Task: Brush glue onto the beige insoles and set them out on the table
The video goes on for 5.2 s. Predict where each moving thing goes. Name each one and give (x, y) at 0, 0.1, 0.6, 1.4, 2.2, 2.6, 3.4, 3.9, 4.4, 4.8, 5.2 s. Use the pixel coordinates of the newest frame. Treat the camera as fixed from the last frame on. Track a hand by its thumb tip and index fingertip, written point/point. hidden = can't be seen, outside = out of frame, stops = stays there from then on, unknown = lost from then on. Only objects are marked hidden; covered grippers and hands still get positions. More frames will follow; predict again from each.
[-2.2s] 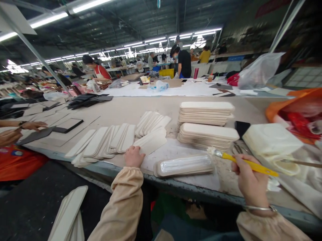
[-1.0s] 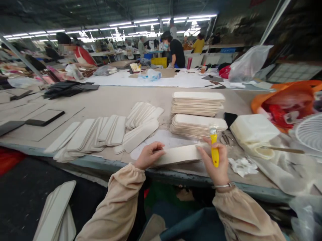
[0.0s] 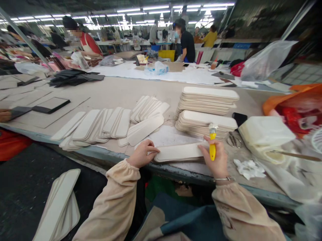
yellow-handled glue brush: (212, 142) (212, 142) (197, 152) (219, 151) (224, 148) (219, 146) (215, 148) (222, 147) (219, 126) (216, 125) (216, 126)
pale beige insole: (180, 151) (179, 151) (179, 151) (181, 151) (185, 150) (185, 151) (184, 151) (187, 150) (187, 148) (190, 153) (191, 160)
left hand: (157, 152)/(160, 152) (157, 152)/(160, 153) (157, 152)/(159, 153) (171, 151)/(170, 142) (172, 151)/(173, 142) (177, 155)/(177, 146) (177, 155)/(177, 146) (177, 154)/(179, 144) (186, 151)/(183, 149) (190, 154)/(196, 159) (194, 158)/(197, 165)
right hand: (201, 147)/(209, 144) (201, 146)/(207, 144) (193, 156)/(193, 158) (209, 153)/(213, 153) (212, 151)/(220, 150) (206, 151)/(212, 148) (204, 153)/(210, 150) (207, 150)/(218, 150) (206, 127)/(218, 128) (200, 127)/(213, 126) (201, 129)/(213, 128)

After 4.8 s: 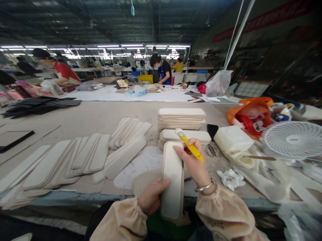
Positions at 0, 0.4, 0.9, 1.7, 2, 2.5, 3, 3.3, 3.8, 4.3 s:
yellow-handled glue brush: (190, 145) (190, 146) (195, 148) (201, 148) (203, 147) (206, 146) (207, 148) (203, 149) stops
pale beige insole: (173, 179) (175, 186) (179, 182) (182, 186) (184, 181) (185, 182) (185, 183) (184, 182) (183, 184) (181, 184)
left hand: (172, 181)/(179, 185) (177, 184)/(182, 190) (180, 208)/(187, 197) (181, 216)/(187, 194) (182, 214)/(186, 196) (184, 213)/(188, 198) (182, 211)/(186, 195) (180, 197)/(184, 195) (180, 199)/(186, 193) (177, 190)/(180, 188)
right hand: (177, 149)/(188, 146) (178, 151)/(189, 147) (183, 150)/(195, 147) (189, 149)/(199, 148) (191, 149)/(202, 147) (193, 148)/(204, 147) (194, 149)/(205, 148) (191, 149)/(202, 149) (192, 149)/(202, 148) (189, 150)/(200, 150)

